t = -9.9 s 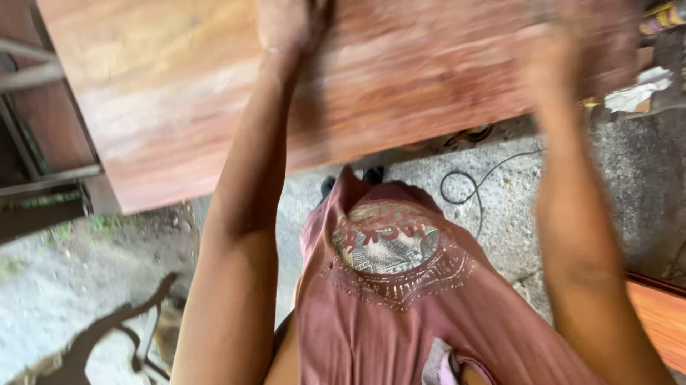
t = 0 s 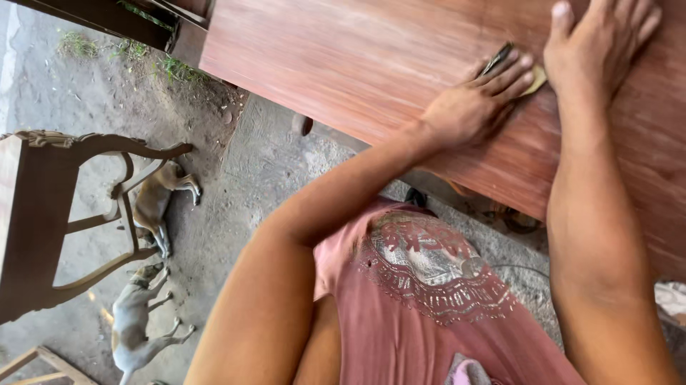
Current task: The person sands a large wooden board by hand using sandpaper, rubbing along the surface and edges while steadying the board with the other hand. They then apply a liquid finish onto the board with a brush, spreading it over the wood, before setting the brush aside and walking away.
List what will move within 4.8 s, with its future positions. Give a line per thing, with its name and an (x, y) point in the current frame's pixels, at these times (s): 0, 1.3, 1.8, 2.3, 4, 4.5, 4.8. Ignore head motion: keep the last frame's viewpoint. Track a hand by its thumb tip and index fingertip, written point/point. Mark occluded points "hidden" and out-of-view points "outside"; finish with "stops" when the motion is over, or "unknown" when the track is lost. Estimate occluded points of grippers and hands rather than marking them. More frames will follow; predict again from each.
folded sandpaper: (514, 71) hidden hidden hidden outside (513, 87) (190, 41)
left hand: (484, 98)/(520, 71) outside outside outside outside (484, 122)/(516, 100) (202, 25)/(208, 36)
right hand: (566, 9)/outside (586, 36)/(612, 7) (584, 43)/(610, 12) (583, 41)/(607, 12) (627, 28)/outside outside unknown

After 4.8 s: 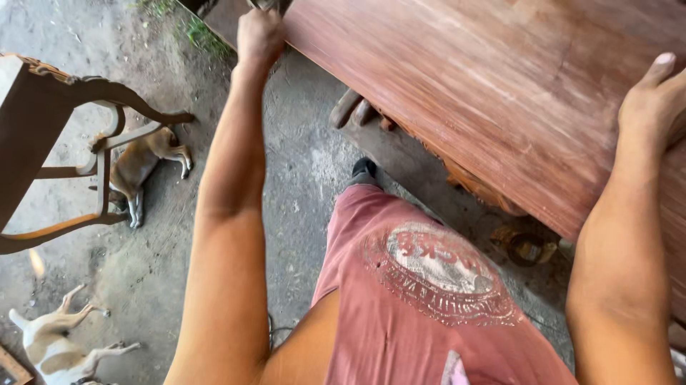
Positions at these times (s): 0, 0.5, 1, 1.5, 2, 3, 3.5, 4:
folded sandpaper: (265, 5) (416, 120) (466, 123) outside (370, 6) outside (624, 101) (639, 168)
left hand: outside/(283, 6) (390, 109)/(393, 112) (328, 39)/(321, 49) (313, 22)/(313, 15) (316, 19)/(316, 13) (315, 18)/(316, 13) (315, 23)/outside outside

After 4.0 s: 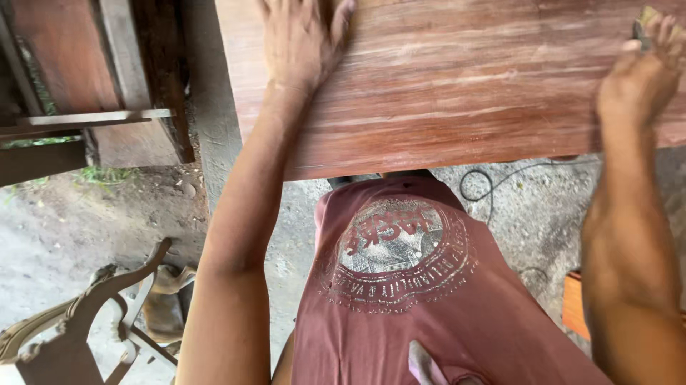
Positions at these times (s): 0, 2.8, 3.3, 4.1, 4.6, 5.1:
folded sandpaper: (645, 29) (565, 86) (636, 182) (602, 115) stops
left hand: outside outside (271, 56)/(225, 34) (557, 112)/(533, 62) (564, 99)/(543, 57) (362, 150)/(327, 140)
right hand: (579, 47)/(599, 19) (545, 120)/(565, 92) (635, 192)/(620, 192) outside unknown

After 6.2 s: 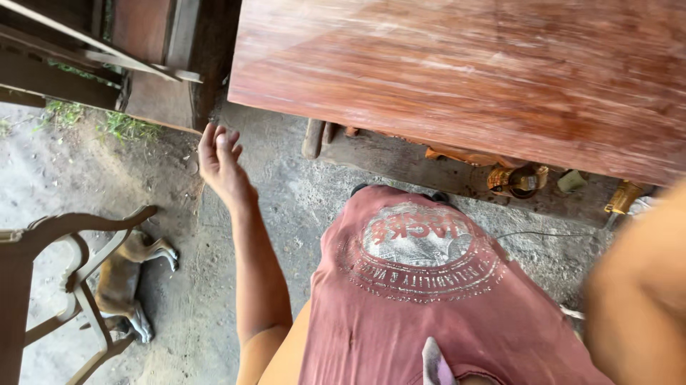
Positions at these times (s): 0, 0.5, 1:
blue cloth: hidden (197, 127) (684, 355)
left hand: (220, 136)/(212, 123) (210, 166)/(176, 141) (445, 78)/(441, 33)
right hand: (669, 40)/(649, 60) (286, 171)/(292, 161) outside

